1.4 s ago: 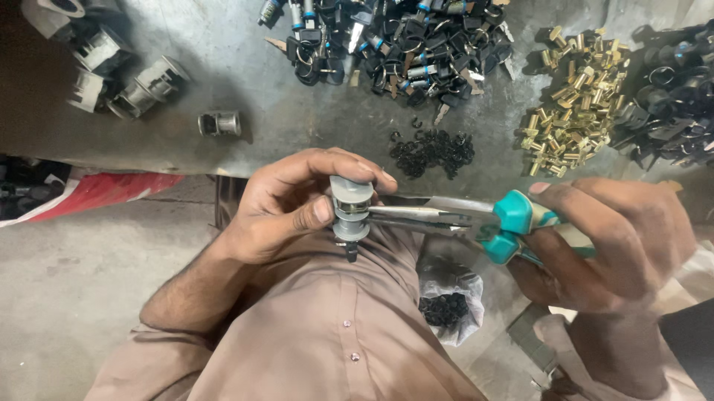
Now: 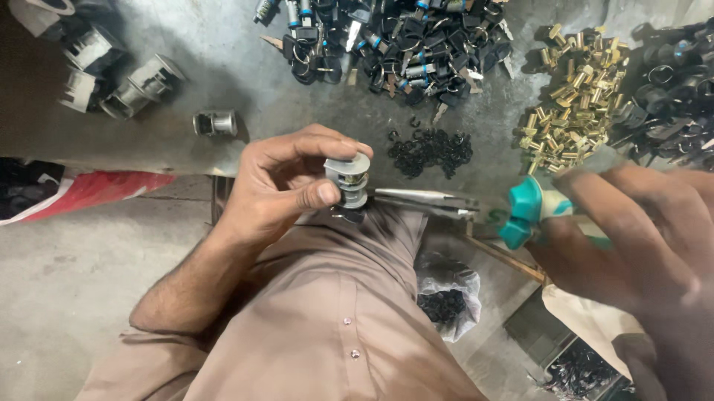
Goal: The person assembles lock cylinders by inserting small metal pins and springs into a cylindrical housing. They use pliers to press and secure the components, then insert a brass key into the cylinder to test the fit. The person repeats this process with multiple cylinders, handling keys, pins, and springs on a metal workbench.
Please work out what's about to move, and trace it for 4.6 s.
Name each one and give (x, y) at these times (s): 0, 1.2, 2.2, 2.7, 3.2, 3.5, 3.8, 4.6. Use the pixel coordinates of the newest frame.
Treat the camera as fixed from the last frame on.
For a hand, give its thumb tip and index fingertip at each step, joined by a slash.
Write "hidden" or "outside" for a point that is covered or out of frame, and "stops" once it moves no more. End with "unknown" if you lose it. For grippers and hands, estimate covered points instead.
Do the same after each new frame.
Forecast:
teal-handled long-nose pliers: (502, 212) (440, 183) (288, 108) (288, 108) (286, 114) (372, 164) (452, 188) (443, 212)
assembled grey lock with black key: (349, 185) (283, 141) (368, 164) (353, 149) (146, 119) (184, 142) (271, 169) (328, 199)
left hand: (332, 193)/(350, 153) (277, 151)/(273, 121) (354, 171)/(355, 147) (338, 165)/(337, 136) (122, 144)/(119, 103) (150, 157)/(154, 116) (240, 172)/(255, 133) (295, 193)/(319, 171)
right hand: (546, 213)/(554, 202) (449, 213)/(470, 182) (390, 194)/(381, 186) (355, 181)/(382, 172) (294, 151)/(304, 118) (393, 190)/(370, 173) (477, 206)/(443, 217) (433, 224)/(454, 214)

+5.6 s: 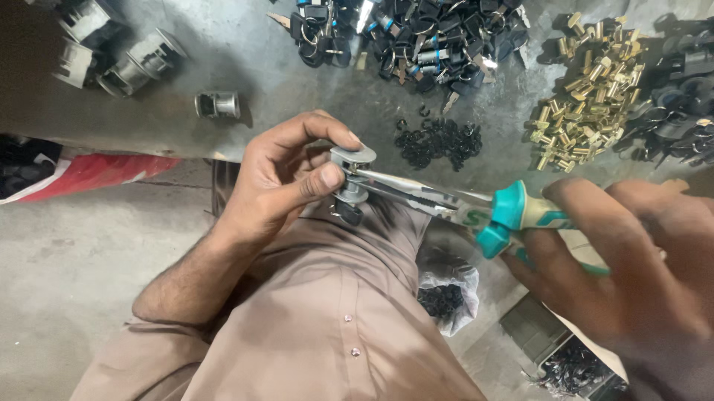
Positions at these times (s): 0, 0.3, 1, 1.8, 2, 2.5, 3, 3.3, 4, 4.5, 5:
teal-handled long-nose pliers: (482, 216) (473, 210) (309, 101) (295, 76) (295, 76) (295, 76) (286, 90) (321, 133) (450, 199) (463, 209) (457, 204)
assembled grey lock with black key: (350, 178) (350, 174) (193, 128) (340, 151) (346, 167) (353, 153) (213, 132) (228, 141) (309, 185) stops
left hand: (336, 175)/(350, 145) (339, 168)/(349, 141) (158, 145)/(174, 99) (322, 162)/(324, 133) (329, 176)/(335, 146) (346, 180)/(343, 127) (195, 172)/(186, 107) (194, 153)/(215, 100) (278, 189)/(318, 153) (292, 187)/(325, 156) (299, 180)/(326, 152)
right hand: (539, 245)/(537, 225) (524, 231)/(538, 215) (324, 150)/(332, 120) (369, 181)/(353, 171) (389, 172)/(381, 225) (366, 171)/(384, 159) (292, 149)/(309, 114) (343, 176)/(338, 147) (439, 210)/(461, 192) (475, 220)/(512, 213) (471, 219)/(513, 201)

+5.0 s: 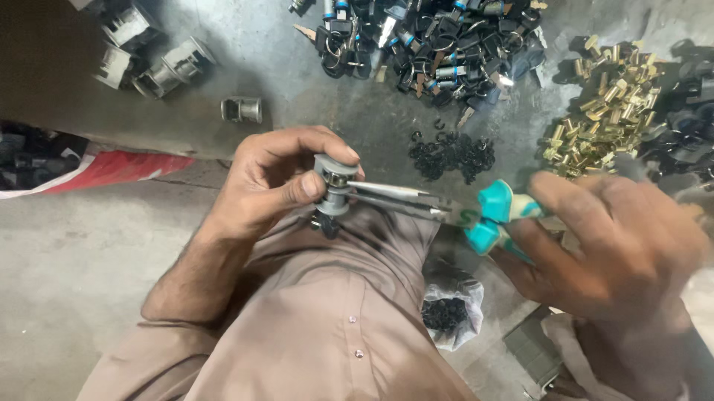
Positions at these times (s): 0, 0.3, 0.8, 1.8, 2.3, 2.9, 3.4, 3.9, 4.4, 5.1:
teal-handled long-nose pliers: (471, 215) (390, 154) (300, 90) (300, 90) (300, 90) (436, 163) (468, 198) (492, 217) (514, 220) (505, 201)
assembled grey lock with black key: (332, 187) (225, 129) (294, 136) (351, 183) (309, 153) (333, 197) (366, 201) (359, 207) (368, 211) (376, 194)
left hand: (319, 184)/(345, 159) (205, 134)/(222, 104) (268, 153)/(282, 116) (342, 211)/(348, 169) (299, 182)/(296, 129) (311, 223)/(330, 166) (347, 213)/(370, 168) (343, 217)/(369, 169) (358, 221)/(376, 176) (373, 204)/(380, 162)
right hand: (483, 231)/(525, 216) (397, 182)/(407, 158) (311, 204)/(338, 155) (376, 204)/(356, 202) (336, 174)/(339, 135) (441, 206)/(403, 173) (447, 235)/(455, 194) (502, 240)/(533, 224) (536, 238)/(575, 176) (570, 229)/(569, 168)

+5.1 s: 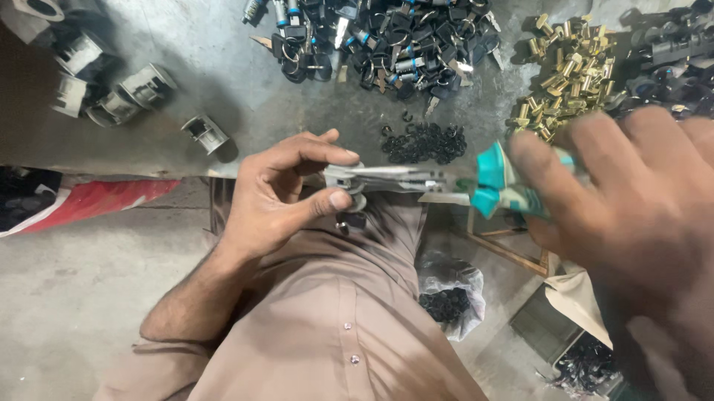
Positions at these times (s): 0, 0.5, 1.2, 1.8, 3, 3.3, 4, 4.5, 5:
teal-handled long-nose pliers: (471, 183) (282, 111) (262, 117) stops
assembled grey lock with black key: (347, 192) (185, 137) (333, 192) (341, 200) hidden hidden hidden hidden hidden
left hand: (345, 201)/(347, 160) (173, 154)/(171, 108) (322, 204)/(331, 162) (332, 204)/(336, 172) (281, 146)/(276, 108) (306, 134)/(303, 106) (30, 17)/(37, 0) (335, 177)/(344, 172) (340, 204)/(346, 185)
right hand: (537, 202)/(525, 143) (300, 159)/(323, 104) (369, 188)/(331, 218) (370, 187)/(337, 192) unknown

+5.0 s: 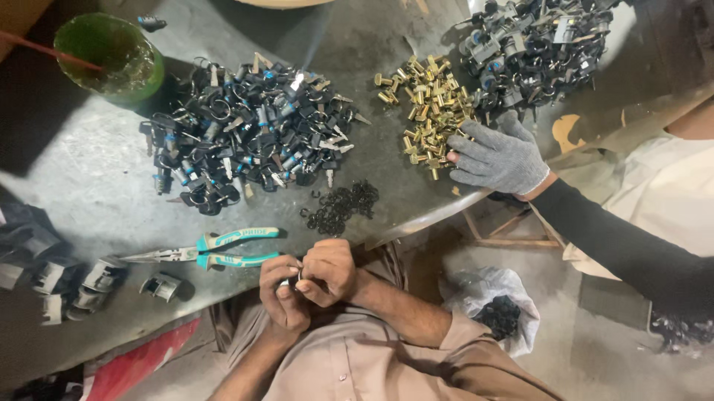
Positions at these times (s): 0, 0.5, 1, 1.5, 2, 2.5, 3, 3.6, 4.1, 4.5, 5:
grey metal lock housing: (292, 278) (294, 277) (269, 273) (367, 324) (265, 249) (272, 252) (281, 247) (273, 252) (274, 253) (278, 260) (259, 246)
brass lock bolt: hidden hidden hidden hidden hidden hidden (332, 225) (289, 253) (280, 248) (282, 253) (273, 246)
left hand: (288, 289)/(291, 269) (291, 289)/(294, 271) (259, 287)/(262, 257) (364, 332)/(375, 316) (265, 272)/(253, 236) (281, 272)/(260, 236) (274, 275)/(273, 221) (295, 268)/(258, 251) (291, 260)/(260, 256) (291, 264)/(263, 261) (272, 261)/(246, 239)
right hand: (297, 286)/(313, 278) (299, 284)/(314, 277) (332, 264)/(335, 259) (362, 155)/(368, 151) (398, 114)/(392, 100) (403, 111)/(407, 101) (347, 221)/(340, 201) (304, 258)/(288, 238) (293, 254)/(278, 234) (296, 258)/(279, 235) (277, 254)/(265, 225)

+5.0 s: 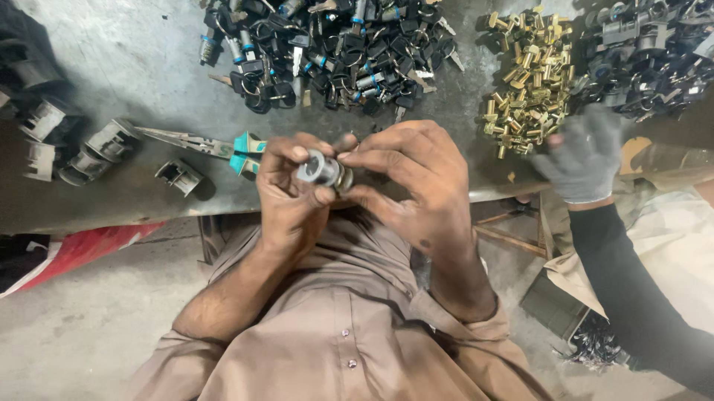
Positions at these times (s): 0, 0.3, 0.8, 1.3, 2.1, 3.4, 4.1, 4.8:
grey metal lock housing: (322, 172) (339, 175) (349, 194) (352, 209) (357, 198) (294, 122) (302, 124) (322, 163)
brass lock bolt: (345, 178) (353, 175) (360, 189) (367, 203) (359, 186) hidden (293, 111) (313, 157)
blue-ringed lock core with key: hidden hidden hidden hidden hidden (405, 101) (344, 155) (361, 179)
left hand: (330, 193)/(303, 157) (328, 198)/(319, 148) (327, 208)/(343, 169) (340, 229)/(354, 168) (332, 215)/(343, 167) (268, 129)/(299, 99) (276, 136)/(301, 95) (306, 183)/(310, 136)
right hand: (341, 188)/(349, 151) (365, 190)/(364, 157) (370, 206)/(363, 165) (372, 215)/(369, 182) (366, 212)/(364, 169) (421, 108)/(438, 88) (351, 190)/(365, 175) (359, 203)/(375, 188)

